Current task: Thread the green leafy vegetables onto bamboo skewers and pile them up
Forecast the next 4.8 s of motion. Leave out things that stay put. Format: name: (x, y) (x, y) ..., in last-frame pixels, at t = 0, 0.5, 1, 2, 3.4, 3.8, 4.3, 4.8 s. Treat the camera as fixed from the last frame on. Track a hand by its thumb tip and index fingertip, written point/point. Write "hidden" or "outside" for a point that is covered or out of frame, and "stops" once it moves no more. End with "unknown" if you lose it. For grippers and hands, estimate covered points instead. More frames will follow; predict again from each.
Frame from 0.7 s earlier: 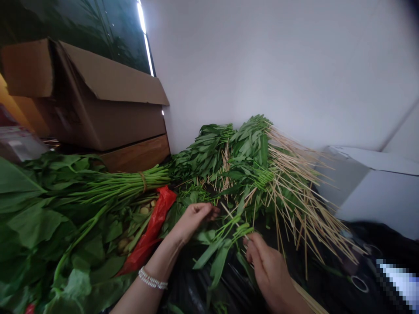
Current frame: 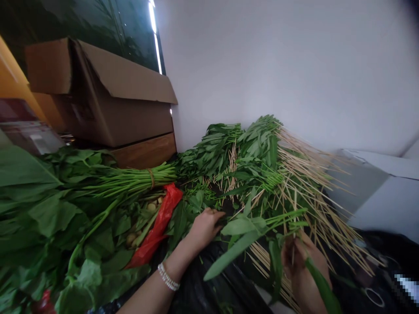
bamboo skewer with threaded greens: (290, 218) (239, 229) stops
leafy green sprig: hidden (214, 217) (216, 227) stops
left hand: (222, 224)/(228, 215) (221, 207)/(222, 200) (226, 211)/(228, 209) (226, 209)/(227, 209) (224, 207)/(225, 203) stops
right hand: (291, 233)/(287, 251) (251, 245)/(247, 254) (250, 244)/(243, 245) stops

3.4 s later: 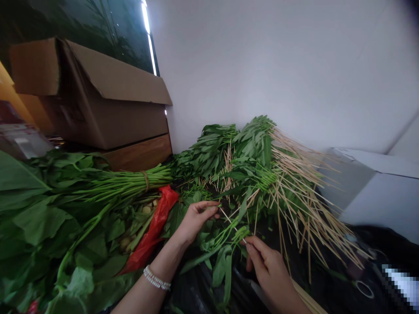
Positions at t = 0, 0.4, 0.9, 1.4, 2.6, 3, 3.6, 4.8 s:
bamboo skewer with threaded greens: (234, 228) (234, 228) (235, 228) (234, 228) (234, 232) (240, 228) (289, 281) (235, 231)
left hand: (220, 208)/(220, 204) (220, 209)/(221, 205) (221, 208)/(221, 205) (221, 208)/(221, 205) (221, 209)/(221, 211) (221, 206)/(228, 215) (221, 221)/(225, 220) (222, 212)/(224, 208)
right hand: (247, 244)/(239, 245) (246, 244)/(239, 245) (246, 244)/(238, 243) (246, 244)/(238, 245) (244, 246)/(237, 250) (249, 242)/(245, 253) (285, 280)/(276, 278) (245, 244)/(241, 255)

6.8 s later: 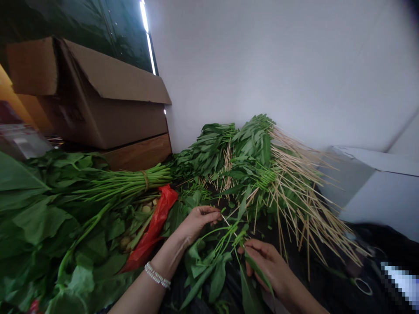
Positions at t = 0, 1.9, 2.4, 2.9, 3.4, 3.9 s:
bamboo skewer with threaded greens: (234, 233) hidden (263, 306) (240, 275) (233, 229) (232, 230)
leafy green sprig: hidden hidden hidden (210, 211) (209, 220) (210, 221)

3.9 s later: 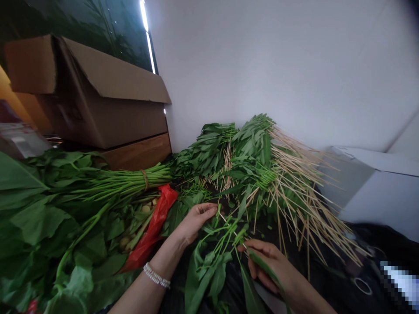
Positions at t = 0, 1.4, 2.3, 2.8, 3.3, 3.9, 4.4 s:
bamboo skewer with threaded greens: (232, 230) (234, 232) (231, 233) (212, 302) (213, 303) (232, 232) (233, 228)
left hand: (219, 209)/(221, 208) (223, 213)/(226, 217) (215, 202)/(222, 212) (206, 205)/(211, 202) (207, 216)/(215, 212) (215, 207)/(218, 206) (218, 208)/(218, 207)
right hand: (245, 247)/(237, 252) (245, 247)/(238, 254) (242, 251)/(236, 257) outside outside/(244, 310) (246, 252)/(238, 259) (246, 245)/(239, 251)

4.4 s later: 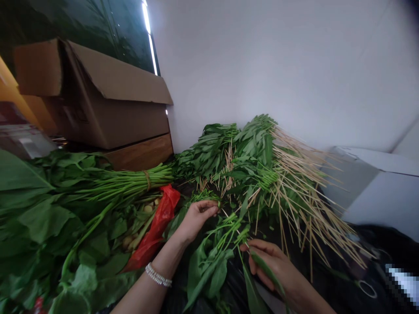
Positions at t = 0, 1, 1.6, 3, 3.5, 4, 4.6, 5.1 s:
bamboo skewer with threaded greens: (234, 229) (234, 230) (234, 230) (269, 221) (257, 226) (242, 233) (224, 240) (227, 236)
left hand: (220, 209)/(220, 207) (223, 213)/(220, 210) (222, 211)/(222, 206) (200, 198)/(204, 191) (204, 208)/(207, 203) (204, 208)/(211, 200) (211, 202)/(217, 194) (214, 203)/(218, 199)
right hand: (248, 245)/(241, 252) (247, 246)/(240, 254) (247, 247)/(240, 254) (280, 247)/(276, 245) (271, 253)/(263, 252) unknown

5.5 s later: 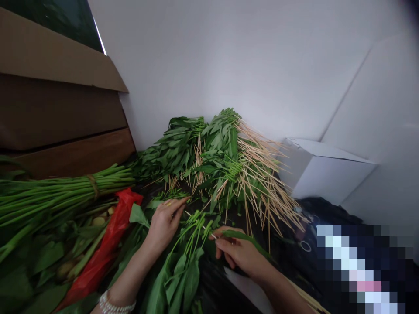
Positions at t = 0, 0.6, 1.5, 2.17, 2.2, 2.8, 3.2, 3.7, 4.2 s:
bamboo skewer with threaded greens: (200, 224) (201, 222) (204, 217) (204, 218) (204, 218) (204, 220) (203, 222) (220, 208) (248, 194)
left hand: (185, 206)/(191, 197) (180, 202)/(184, 198) (184, 204)/(186, 200) (189, 207)/(191, 204) (189, 207)/(191, 205) (189, 209)/(191, 212) (193, 213)/(193, 218) (168, 194)/(186, 200) (172, 200)/(177, 198)
right hand: (216, 240)/(210, 239) (220, 240)/(210, 240) (222, 239)/(215, 232) (223, 238)/(216, 230) (223, 239)/(215, 230) (222, 240)/(213, 234) (223, 241)/(211, 237) (231, 231)/(228, 232) (250, 216)/(246, 221)

